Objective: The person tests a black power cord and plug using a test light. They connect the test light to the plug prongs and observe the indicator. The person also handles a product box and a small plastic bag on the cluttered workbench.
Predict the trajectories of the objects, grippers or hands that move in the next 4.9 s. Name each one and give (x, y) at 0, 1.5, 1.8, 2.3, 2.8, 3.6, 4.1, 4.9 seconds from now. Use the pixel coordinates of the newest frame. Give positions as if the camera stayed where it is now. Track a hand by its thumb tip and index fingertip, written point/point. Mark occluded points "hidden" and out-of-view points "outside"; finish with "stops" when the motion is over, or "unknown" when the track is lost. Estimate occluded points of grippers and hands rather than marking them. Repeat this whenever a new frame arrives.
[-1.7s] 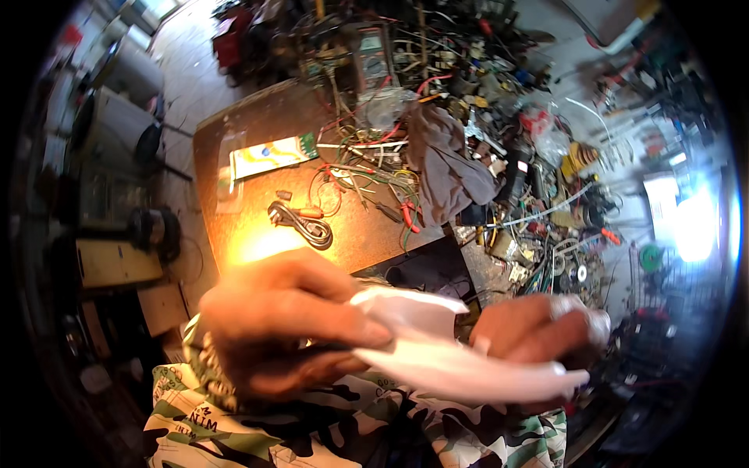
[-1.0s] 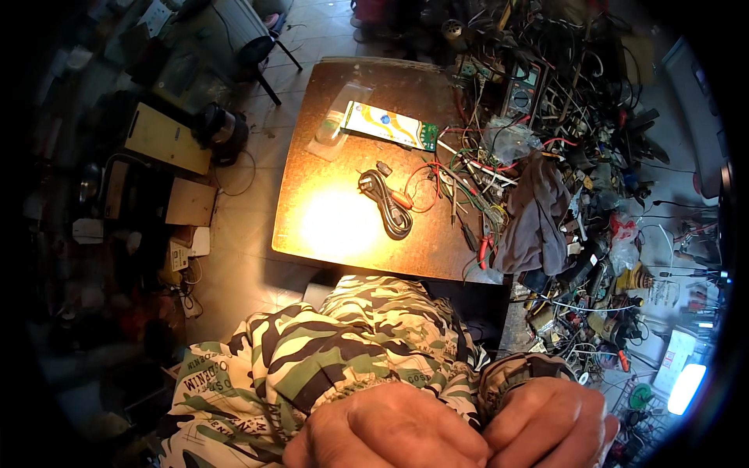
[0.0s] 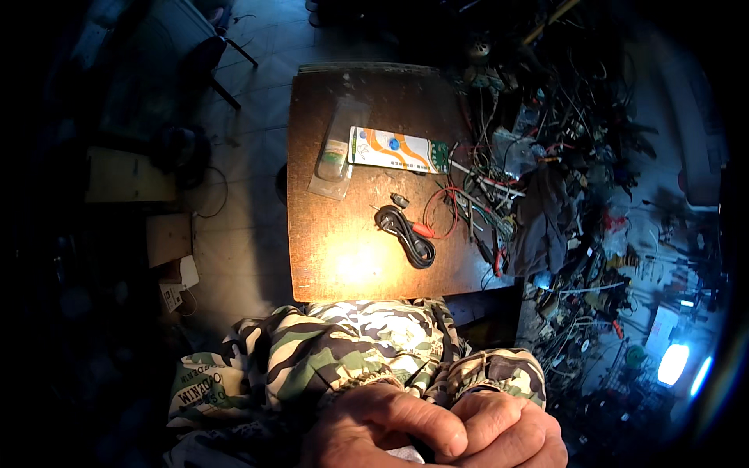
white paper tissue: (405, 454) hidden hidden (270, 207) hidden hidden hidden hidden
black power cord: (405, 235) (405, 235) (405, 235) (405, 235) (405, 235) (393, 204) (390, 192) (404, 198)
thin black twist tie: hidden hidden hidden hidden hidden (373, 199) (380, 205) (391, 215)
left hand: outside (216, 332)/(206, 314) (221, 327)/(189, 276) (276, 205)/(269, 198) (267, 197)/(259, 192) (333, 226)/(335, 216) (386, 195)/(384, 172) (382, 195)/(372, 178)
right hand: outside (279, 433)/(252, 405) (257, 274)/(260, 259) (313, 244)/(316, 238) (404, 188)/(416, 160) (404, 231)/(428, 221) (406, 211)/(409, 194) (407, 216)/(399, 197)

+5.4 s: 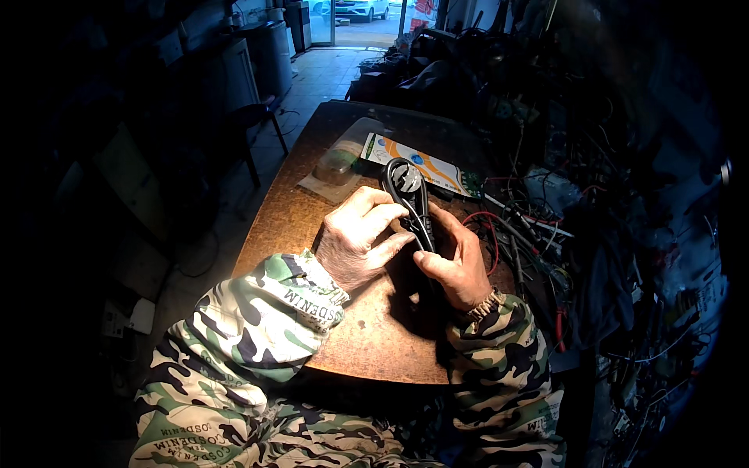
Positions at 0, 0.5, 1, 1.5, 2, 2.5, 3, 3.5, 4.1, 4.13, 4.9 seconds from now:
black power cord: (414, 216) (413, 218) (413, 218) (420, 218) (413, 216) (419, 219) (420, 219) (376, 250) (404, 228) (404, 225) (393, 234)
thin black twist tie: (413, 223) (416, 218) (414, 216) (419, 214) (410, 219) (419, 216) (417, 218) (370, 199) hidden hidden hidden
left hand: (406, 234)/(404, 209) (403, 233)/(403, 211) (400, 218)/(400, 209) (394, 219)/(395, 190) (391, 204)/(397, 228) (399, 228)/(398, 219) (398, 221)/(393, 223) (330, 162)/(327, 170) (402, 228)/(403, 217) (404, 229)/(403, 211) (389, 222)/(385, 203)
right hand: (419, 256)/(422, 203) (404, 267)/(421, 199) (414, 261)/(423, 201) (414, 253)/(430, 197) (409, 258)/(431, 197) (411, 256)/(430, 199) (424, 248)/(436, 202) (400, 277)/(400, 220) (427, 240)/(423, 210) (422, 243)/(422, 210) (439, 234)/(432, 232)

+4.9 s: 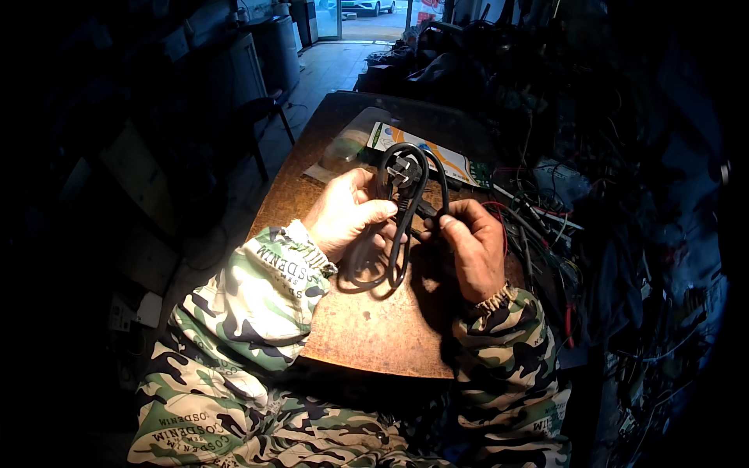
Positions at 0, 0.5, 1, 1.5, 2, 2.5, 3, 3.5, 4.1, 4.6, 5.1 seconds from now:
black power cord: (398, 216) (389, 221) (391, 214) (381, 208) (368, 196) (394, 202) (385, 189) (412, 218) (406, 208) (413, 259) (371, 258)
left hand: (393, 203)/(389, 186) (373, 226)/(375, 206) (380, 224)/(383, 198) (369, 176)/(374, 185) (330, 150)/(345, 160) (374, 260)/(399, 196) (352, 199)/(355, 106) (377, 181)/(385, 142) (364, 185)/(365, 122) (374, 220)/(375, 215) (313, 132)/(342, 132)
right hand: (446, 217)/(438, 216) (486, 191)/(487, 181) (479, 215)/(472, 192) (466, 204)/(464, 197) (477, 198)/(474, 190) (490, 189)/(489, 180) (467, 201)/(467, 187) (454, 204)/(452, 194) (479, 219)/(448, 175) (482, 212)/(468, 168) (478, 191)/(452, 187)

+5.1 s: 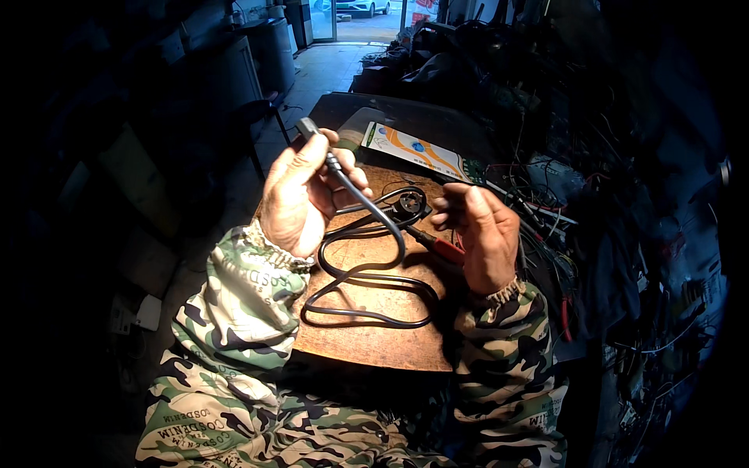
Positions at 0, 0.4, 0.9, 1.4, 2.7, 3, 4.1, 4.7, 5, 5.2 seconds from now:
black power cord: (369, 257) (363, 244) (382, 261) (382, 266) (389, 271) (393, 273) (379, 271) (374, 272) stops
test probe with red lead: hidden hidden hidden hidden (527, 223) (520, 220) (490, 180) (482, 187) (516, 152) (520, 171)
test probe with black lead: hidden hidden hidden hidden (506, 232) (506, 232) hidden hidden (520, 165) (511, 192)
left hand: (309, 136)/(338, 135) (265, 122)/(279, 95) (376, 215)/(383, 200) (393, 226)/(404, 202) (406, 241)/(413, 215) (415, 246)/(421, 219) (402, 243)/(411, 214) (401, 246)/(406, 216) (408, 249)/(409, 223) (406, 243)/(411, 215)
right hand: (472, 190)/(447, 187) (449, 206)/(453, 192) (420, 218)/(426, 198) (416, 227)/(425, 213) (524, 244)/(525, 230) (529, 243)/(540, 248) (517, 199)/(522, 165) (495, 189)/(495, 177) (505, 157)/(508, 166) (519, 148)/(513, 169)

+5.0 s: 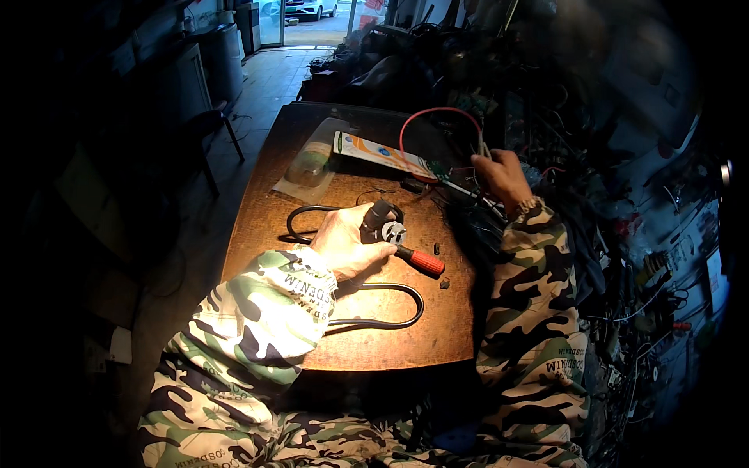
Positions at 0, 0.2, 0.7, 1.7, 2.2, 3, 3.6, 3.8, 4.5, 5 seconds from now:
test probe with red lead: (482, 152) (491, 169) (470, 184) (408, 152) (396, 148) (423, 170) (414, 179) (410, 178) (423, 177) (433, 193)
test probe with black lead: (489, 164) (489, 188) (478, 201) (449, 245) (446, 216) (451, 230) (441, 234) (441, 231) (442, 236) (449, 231)
left hand: (393, 250)/(391, 225) (392, 244)/(393, 217) (392, 244)/(390, 214) (389, 227)/(386, 220) (373, 247)/(376, 236) (379, 261)/(382, 238) (380, 268)/(381, 243) (381, 268)/(381, 242) (371, 251)/(374, 241) (366, 255)/(379, 243)
right hand: (473, 158)/(475, 165) (489, 149)/(484, 168) (460, 183)/(445, 185) (471, 177)/(432, 200) (447, 199)/(445, 206) (431, 223)/(429, 228) (418, 233)/(414, 239) (416, 231)/(413, 236) (415, 236)/(411, 240) (439, 220)/(428, 220)

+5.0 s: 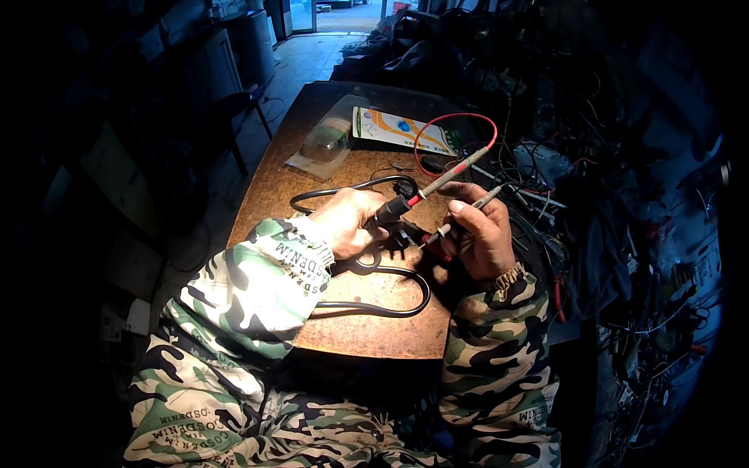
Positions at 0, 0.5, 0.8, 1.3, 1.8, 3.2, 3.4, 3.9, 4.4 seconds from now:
test probe with red lead: (452, 173) (474, 197) (472, 198) (470, 206) (449, 172) stops
right hand: (455, 202)/(445, 201) (478, 188)/(458, 191) (463, 193)/(444, 191) (457, 203)/(442, 202) (460, 192)/(455, 206) (452, 200)/(446, 215) (447, 204)/(447, 219) (441, 204)/(438, 215) (433, 210)/(431, 227)

